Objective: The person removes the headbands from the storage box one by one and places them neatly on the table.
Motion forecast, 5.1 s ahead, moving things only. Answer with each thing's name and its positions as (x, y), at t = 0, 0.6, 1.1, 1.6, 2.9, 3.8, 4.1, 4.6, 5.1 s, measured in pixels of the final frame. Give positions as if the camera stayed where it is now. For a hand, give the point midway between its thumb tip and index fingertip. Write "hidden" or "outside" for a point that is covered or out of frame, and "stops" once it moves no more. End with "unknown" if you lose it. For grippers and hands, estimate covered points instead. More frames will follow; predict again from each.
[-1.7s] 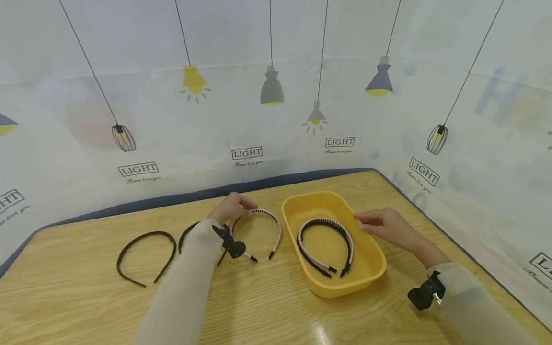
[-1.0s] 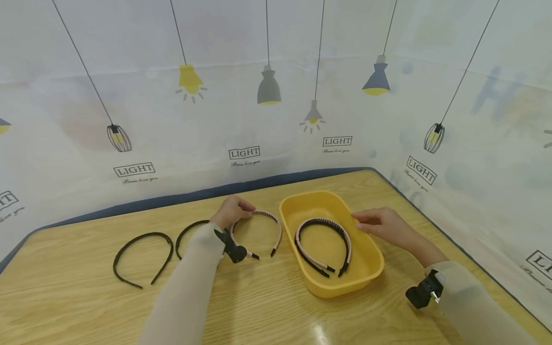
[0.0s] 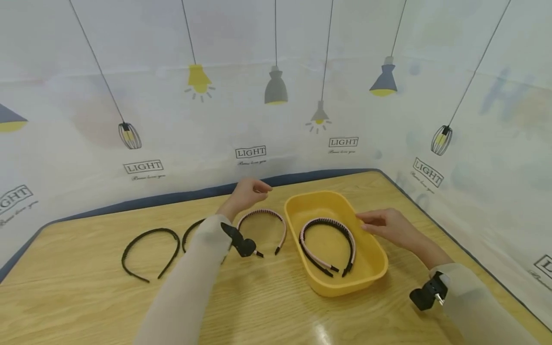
pink toothed headband: (328, 245) (328, 245) (328, 245) (328, 245) (329, 245) (330, 241) (331, 237) (327, 224) (318, 206)
left hand: (271, 191) (292, 189) (311, 192) (321, 201) (323, 216) (325, 210) (327, 207) (321, 194) (311, 178)

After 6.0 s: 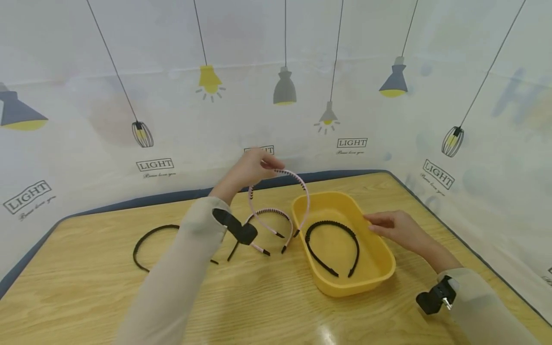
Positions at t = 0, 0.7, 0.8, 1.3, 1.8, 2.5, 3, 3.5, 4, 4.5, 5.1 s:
pink toothed headband: (279, 202) (250, 215) (245, 218) (223, 232) (202, 249) (175, 274) (163, 289) (156, 305) (150, 312) (151, 314) (153, 316)
left hand: (282, 171) (255, 181) (251, 183) (231, 197) (213, 211) (192, 233) (181, 247) (174, 261) (169, 268) (170, 271) (171, 272)

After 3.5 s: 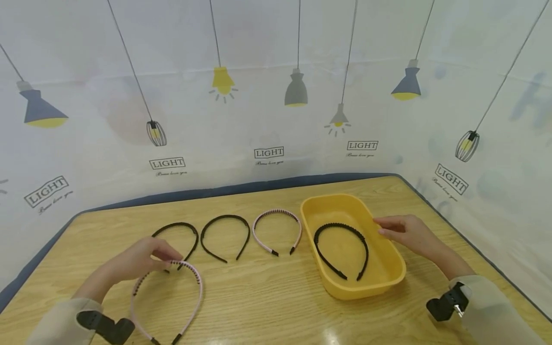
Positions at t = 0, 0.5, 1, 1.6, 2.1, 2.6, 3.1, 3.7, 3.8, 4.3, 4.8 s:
pink toothed headband: (167, 301) (162, 307) stops
left hand: (185, 258) (180, 264) (181, 268) (182, 269) (182, 269) (188, 255) (212, 234) (250, 220) (255, 219) (281, 214) (312, 210)

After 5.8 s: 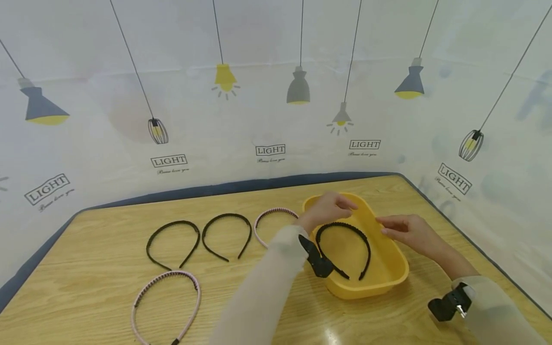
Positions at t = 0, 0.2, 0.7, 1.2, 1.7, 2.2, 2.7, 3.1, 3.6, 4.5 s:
black toothed headband: (343, 250) (343, 250) (343, 250) (343, 250) (343, 250) (343, 250) (342, 260) (343, 260) (345, 257) (337, 227)
left hand: (351, 209) (354, 209) (354, 209) (350, 213) (349, 225) (343, 226) (337, 227) (337, 226) (343, 221) (337, 193)

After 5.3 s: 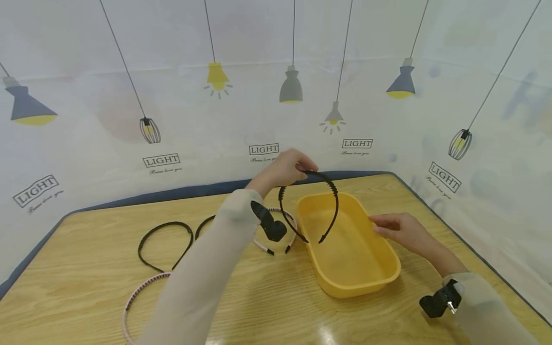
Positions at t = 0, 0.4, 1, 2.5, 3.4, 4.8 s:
black toothed headband: (309, 206) (294, 211) (273, 227) (228, 267) (226, 292) (229, 300)
left hand: (312, 173) (300, 177) (280, 191) (236, 228) (232, 249) (234, 259)

